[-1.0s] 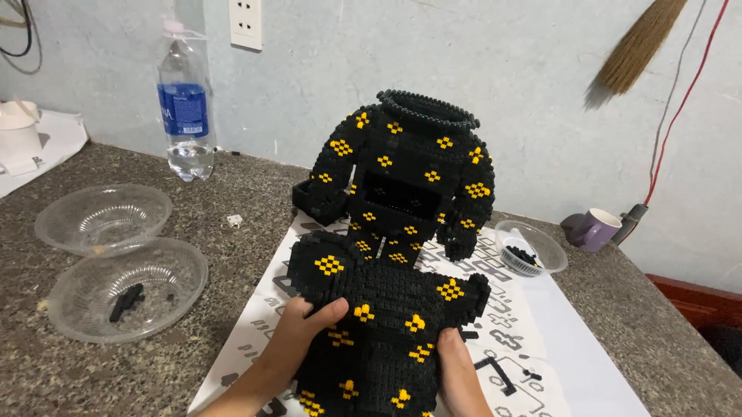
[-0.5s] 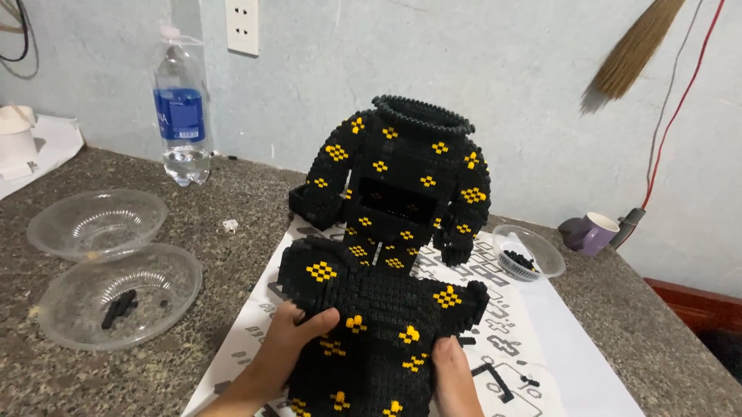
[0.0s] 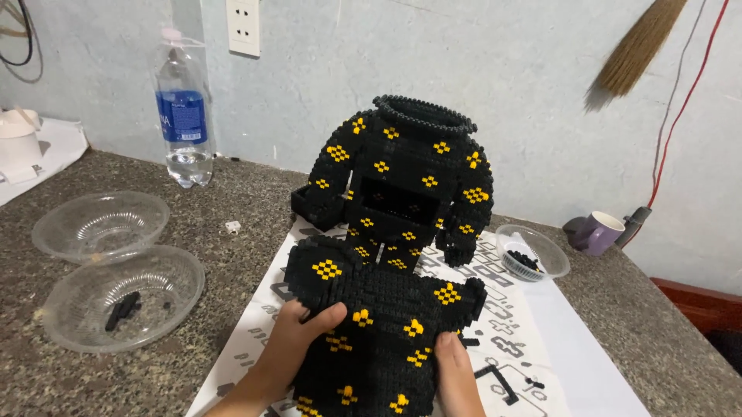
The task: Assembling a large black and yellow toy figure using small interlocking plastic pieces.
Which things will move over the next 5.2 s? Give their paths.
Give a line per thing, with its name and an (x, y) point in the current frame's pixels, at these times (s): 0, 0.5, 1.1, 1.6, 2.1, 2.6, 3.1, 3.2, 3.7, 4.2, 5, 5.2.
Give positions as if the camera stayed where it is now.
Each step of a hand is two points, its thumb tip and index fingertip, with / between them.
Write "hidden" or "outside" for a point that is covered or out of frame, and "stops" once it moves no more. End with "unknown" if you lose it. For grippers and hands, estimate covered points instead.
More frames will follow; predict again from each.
black and yellow brick bear head: (373, 337) (366, 328) (365, 333) (364, 330) (364, 329) (368, 336) (367, 334) (374, 331) (377, 332) (350, 317) (362, 325) (362, 326)
left hand: (347, 307)/(312, 326) (335, 292)/(331, 311) (333, 293)/(302, 318) (331, 290)/(318, 322) (330, 288)/(321, 325) (334, 298)/(299, 321) (334, 296)/(302, 318) (340, 312)/(353, 310) (345, 324)/(351, 297) (323, 309)/(333, 296) (327, 321)/(328, 300) (328, 321)/(326, 305)
right hand: (446, 329)/(422, 325) (455, 319)/(443, 314) (456, 322)/(460, 310) (457, 319)/(445, 313) (439, 332)/(506, 285) (448, 327)/(459, 285) (442, 334)/(468, 295) (447, 332)/(469, 295) (446, 336)/(458, 303) (468, 323)/(471, 310) (450, 330)/(471, 287) (448, 331)/(470, 290)

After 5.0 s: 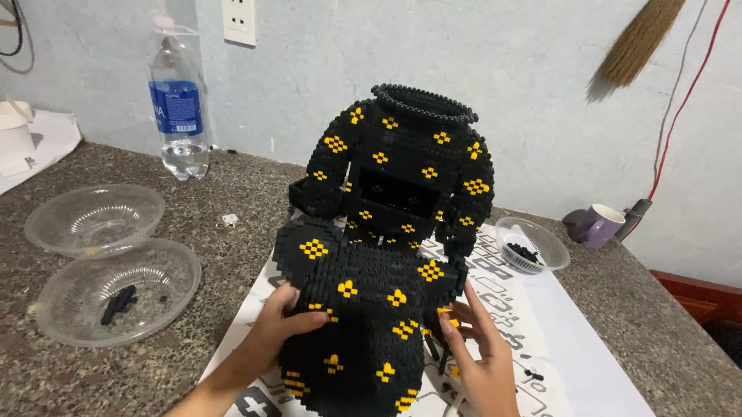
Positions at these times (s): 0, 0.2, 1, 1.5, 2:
black and yellow brick bear head: (361, 319) (360, 319) (354, 332) (348, 339) (359, 322)
left hand: (326, 314)/(327, 293) (326, 314)/(324, 298) (296, 265)/(293, 225) (300, 263)/(307, 247) (309, 259)/(309, 240)
right hand: (449, 323)/(471, 280) (447, 324)/(469, 283) (446, 328)/(446, 326) (482, 314)/(449, 296) (457, 289)/(464, 258)

